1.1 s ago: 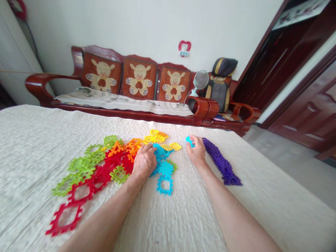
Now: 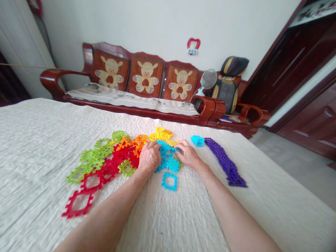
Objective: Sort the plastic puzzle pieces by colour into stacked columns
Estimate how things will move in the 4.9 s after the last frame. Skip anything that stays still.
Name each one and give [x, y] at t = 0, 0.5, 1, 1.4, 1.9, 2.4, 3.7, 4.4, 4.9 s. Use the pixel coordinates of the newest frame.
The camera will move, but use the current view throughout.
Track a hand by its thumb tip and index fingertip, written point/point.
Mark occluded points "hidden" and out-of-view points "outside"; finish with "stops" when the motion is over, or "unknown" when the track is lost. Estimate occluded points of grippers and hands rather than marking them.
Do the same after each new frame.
blue square piece with round hole: [173, 150] [181, 145] [193, 152] [191, 156] [202, 138] [202, 142] stops
solid blue square puzzle piece: [173, 165] [173, 165] [173, 165] [173, 165] [173, 165] [173, 165] [173, 165] [179, 156] [194, 159]
right hand: [177, 152]/[173, 149] [188, 144]/[183, 141] [194, 157]/[197, 158] [190, 161]/[192, 158] [199, 141]/[205, 134] [198, 144]/[204, 139] [177, 159]/[176, 155] [181, 163]/[178, 155] [194, 162]/[197, 159]

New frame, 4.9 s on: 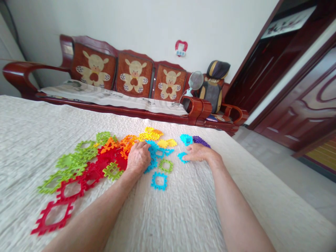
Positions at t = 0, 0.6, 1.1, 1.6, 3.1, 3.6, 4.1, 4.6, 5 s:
solid blue square puzzle piece: [183, 157] [182, 156] [189, 139] stops
blue square frame puzzle piece: hidden hidden hidden hidden hidden [154, 165] [166, 151] [183, 155] [181, 154]
left hand: [147, 149]/[151, 147] [147, 149]/[151, 146] [147, 149]/[150, 146] [147, 149]/[150, 146] [146, 148]/[152, 143] [140, 145]/[146, 140] [141, 145]/[147, 141] stops
right hand: [183, 160]/[187, 157] [184, 162]/[178, 151] [187, 141]/[191, 140] [187, 141]/[192, 139] [163, 151]/[156, 147] [155, 170]/[153, 168] [172, 151]/[168, 152] [185, 152]/[179, 155] [183, 154]/[186, 155]

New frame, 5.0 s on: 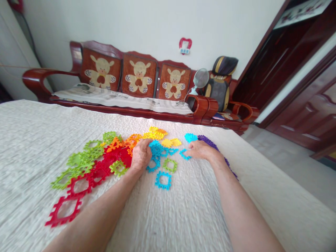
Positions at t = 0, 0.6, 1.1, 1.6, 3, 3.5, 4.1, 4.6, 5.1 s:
blue square frame puzzle piece: [186, 154] [194, 140] [192, 141] [191, 139] [193, 141] [193, 141] [193, 141] [193, 141] hidden
blue square piece with round hole: hidden hidden hidden hidden [173, 146] [192, 155] [193, 160] [192, 159] [196, 143]
left hand: [147, 146]/[153, 141] [147, 146]/[153, 142] [148, 146]/[153, 142] [145, 145]/[151, 141] [153, 150]/[157, 149] stops
right hand: [187, 153]/[191, 155] [197, 145]/[192, 133] [199, 147]/[191, 134] [192, 144]/[192, 132] [177, 144]/[176, 141] [195, 154]/[194, 150] [201, 156]/[198, 151] [187, 162]/[193, 153] [193, 148]/[199, 139]

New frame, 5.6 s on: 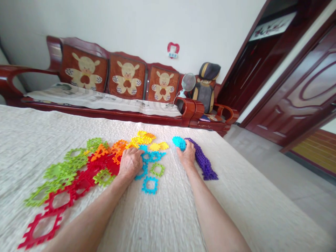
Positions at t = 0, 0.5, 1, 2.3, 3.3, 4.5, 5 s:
blue square puzzle piece: hidden [154, 155] [153, 156] [149, 148] [181, 146] stops
left hand: [140, 155]/[144, 154] [138, 155]/[143, 152] [140, 153]/[143, 150] [145, 153]/[146, 155] [143, 154]/[146, 153] [142, 154]/[146, 152] [149, 158]/[151, 156]
right hand: [179, 147]/[184, 141] [175, 147]/[176, 140] [150, 162]/[150, 151] [157, 152]/[154, 147] [187, 147]/[183, 142] [163, 161]/[154, 158] [160, 154]/[153, 153]

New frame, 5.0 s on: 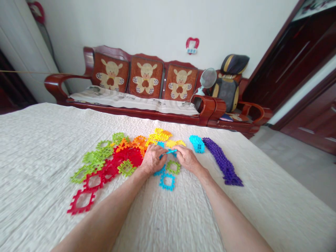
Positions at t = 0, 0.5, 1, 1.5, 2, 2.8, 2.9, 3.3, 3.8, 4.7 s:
blue square frame puzzle piece: [171, 152] [170, 147] [172, 147] [200, 144] [200, 145] [200, 148] stops
blue square puzzle piece: [161, 145] [161, 145] [161, 145] [161, 145] [161, 145] [169, 150] [170, 150] [170, 152] [170, 151] [184, 143]
left hand: [166, 154]/[168, 153] [165, 152]/[167, 152] [167, 154]/[167, 152] [163, 152]/[166, 151] [162, 151]/[165, 151] [163, 155]/[166, 152] [164, 156]/[168, 153] [154, 148]/[158, 146] [160, 152]/[165, 148] [164, 152]/[168, 146]
right hand: [177, 152]/[170, 150] [168, 149]/[172, 144] [171, 147]/[174, 142] [197, 147]/[202, 140] [197, 146]/[202, 138] [175, 155]/[171, 150] [175, 155]/[170, 148] [173, 155]/[172, 154] [171, 155]/[172, 154] [177, 146]/[184, 138]

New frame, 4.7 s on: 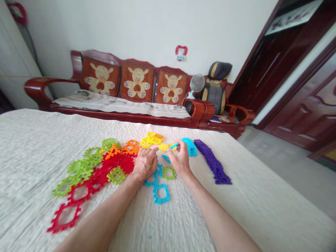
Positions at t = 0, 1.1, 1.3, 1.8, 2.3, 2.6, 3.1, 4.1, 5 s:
blue square puzzle piece: [175, 146] [192, 149] [191, 148] [191, 152] stops
blue square piece with round hole: hidden [154, 168] [154, 168] [154, 168] [150, 165] [156, 154] [159, 155] [159, 156] [177, 145]
left hand: [156, 156]/[159, 150] [153, 156]/[158, 153] [151, 154]/[155, 151] [141, 149]/[146, 145] [144, 149]/[149, 146] [152, 151]/[155, 153] [154, 154]/[158, 154] [156, 155]/[158, 159] [157, 155]/[157, 162]
right hand: [168, 149]/[175, 141] [188, 150]/[196, 143] [189, 152]/[195, 144] [160, 163]/[157, 158] [154, 164]/[152, 158] [162, 155]/[159, 151] [157, 157]/[158, 150] [162, 162]/[157, 149] [173, 149]/[180, 140]

